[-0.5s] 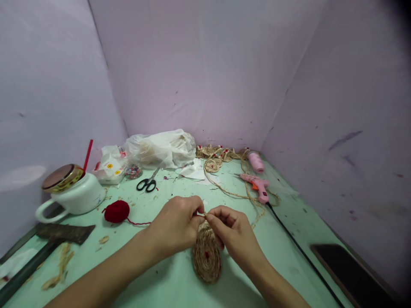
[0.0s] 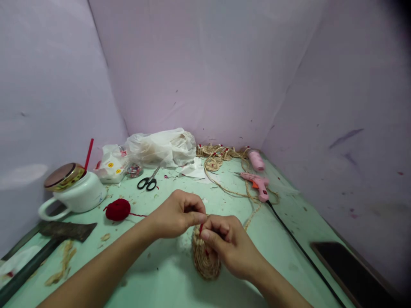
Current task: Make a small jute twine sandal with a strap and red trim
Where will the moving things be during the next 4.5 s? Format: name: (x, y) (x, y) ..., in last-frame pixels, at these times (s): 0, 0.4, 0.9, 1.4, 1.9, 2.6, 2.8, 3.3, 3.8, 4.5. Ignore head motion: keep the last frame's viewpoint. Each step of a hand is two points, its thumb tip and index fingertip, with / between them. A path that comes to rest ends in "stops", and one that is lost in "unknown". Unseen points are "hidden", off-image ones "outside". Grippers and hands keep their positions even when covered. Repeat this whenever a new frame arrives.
red yarn ball with loose strand: (118, 210) (119, 209) (121, 210) (122, 207) (123, 208) (124, 208) (124, 208) (126, 207) (122, 209) (122, 209)
braided jute rope: (205, 222) (212, 222) (215, 213) (217, 223) (216, 219) (211, 216) (217, 228) (207, 220) (204, 250) (207, 254)
left hand: (205, 217)/(202, 223) (208, 226)/(209, 233) (216, 215)/(212, 228) (209, 214)/(211, 227) (209, 220)/(211, 235) (208, 207)/(207, 215) (203, 205)/(202, 209) (201, 224)/(201, 226) (197, 249)/(195, 251) (199, 248)/(203, 252)
right hand: (201, 228)/(208, 242) (212, 224)/(213, 232) (215, 209)/(214, 219) (207, 213)/(208, 216) (214, 208)/(216, 214) (211, 206)/(207, 211) (221, 232)/(224, 253) (217, 246)/(204, 241) (211, 255)/(204, 257) (207, 256)/(213, 262)

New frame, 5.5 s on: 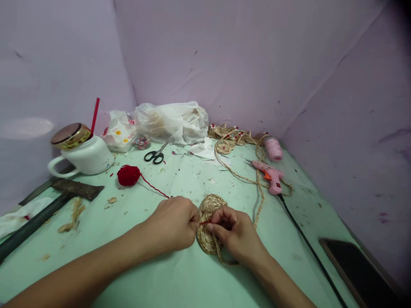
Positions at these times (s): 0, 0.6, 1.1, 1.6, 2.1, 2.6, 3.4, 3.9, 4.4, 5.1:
braided jute rope: (217, 244) (216, 244) (217, 247) (219, 245) (214, 230) (214, 231) (224, 243) (218, 226) (222, 242) (226, 238)
left hand: (195, 226)/(192, 234) (204, 220)/(209, 225) (201, 228)/(204, 236) (203, 219)/(206, 228) (203, 222)/(208, 230) (199, 223)/(201, 228) (207, 222)/(207, 232) (209, 219)/(208, 227) (207, 221)/(202, 230) (212, 210)/(207, 220)
right hand: (207, 226)/(210, 226) (208, 226)/(208, 227) (211, 231)/(212, 231) (216, 227)/(213, 230) (216, 225)/(210, 231) (219, 225)/(216, 229) (221, 221)/(222, 226) (224, 224)/(222, 230) (219, 219)/(226, 225) (223, 215)/(214, 210)

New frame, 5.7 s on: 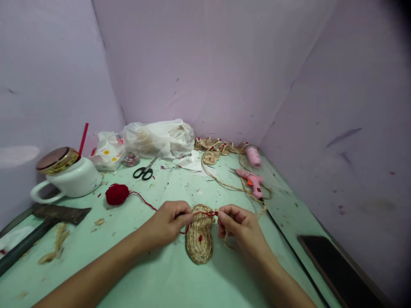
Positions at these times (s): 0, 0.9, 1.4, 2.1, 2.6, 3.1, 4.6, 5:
black-handled scissors: (146, 170) (165, 197) (188, 228) (201, 247) (203, 247) (202, 249) (163, 181) (157, 178)
braided jute rope: (225, 236) (223, 234) (228, 228) (213, 224) (212, 225) (213, 226) (232, 225) (224, 234)
right hand: (215, 211)/(216, 219) (215, 207)/(216, 216) (225, 200)/(225, 207) (208, 212)/(210, 220) (209, 212)/(210, 221) (209, 213)/(211, 223) (227, 199)/(226, 205) (215, 206)/(214, 214)

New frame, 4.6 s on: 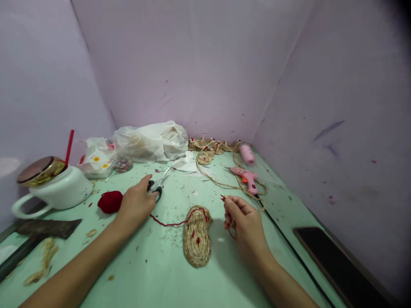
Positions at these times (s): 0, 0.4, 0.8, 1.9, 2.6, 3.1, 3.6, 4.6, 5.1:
black-handled scissors: (159, 185) (151, 182) stops
braided jute rope: (229, 225) (222, 235) (207, 239) (205, 235) (197, 214) (203, 210) (204, 212) (204, 217) (203, 217)
left hand: (156, 192)/(154, 178) (166, 191)/(167, 184) (198, 233)/(205, 240) (196, 237)/(206, 232) (177, 210)/(181, 215) (187, 207)/(192, 211) (190, 213)/(193, 217) stops
right hand: (224, 199)/(223, 205) (212, 207)/(211, 216) (197, 231)/(203, 250) (201, 230)/(195, 210) (215, 222)/(208, 221) (219, 215)/(216, 217) (218, 219)/(215, 221) (216, 231)/(212, 229) (214, 231)/(213, 230)

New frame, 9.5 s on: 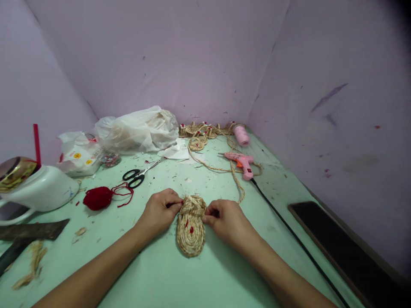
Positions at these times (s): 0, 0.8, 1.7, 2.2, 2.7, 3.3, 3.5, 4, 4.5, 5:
braided jute rope: (195, 203) (195, 203) (196, 202) (196, 200) (194, 208) (189, 213) (192, 211) (192, 211) (191, 209) (202, 189)
left hand: (181, 204)/(184, 212) (180, 205)/(185, 211) (179, 204)/(184, 211) (179, 204)/(187, 201) (198, 223)/(198, 225) (192, 216)/(187, 227) (187, 210)/(183, 220) (191, 208)/(184, 220) (191, 206)/(183, 221) (131, 181)/(136, 179)
right hand: (204, 218)/(203, 220) (207, 218)/(204, 220) (207, 218)/(205, 221) (210, 217)/(208, 220) (204, 217)/(202, 219) (206, 209)/(203, 217) (209, 213)/(214, 227) (201, 217)/(202, 230) (200, 215)/(199, 226) (210, 197)/(207, 205)

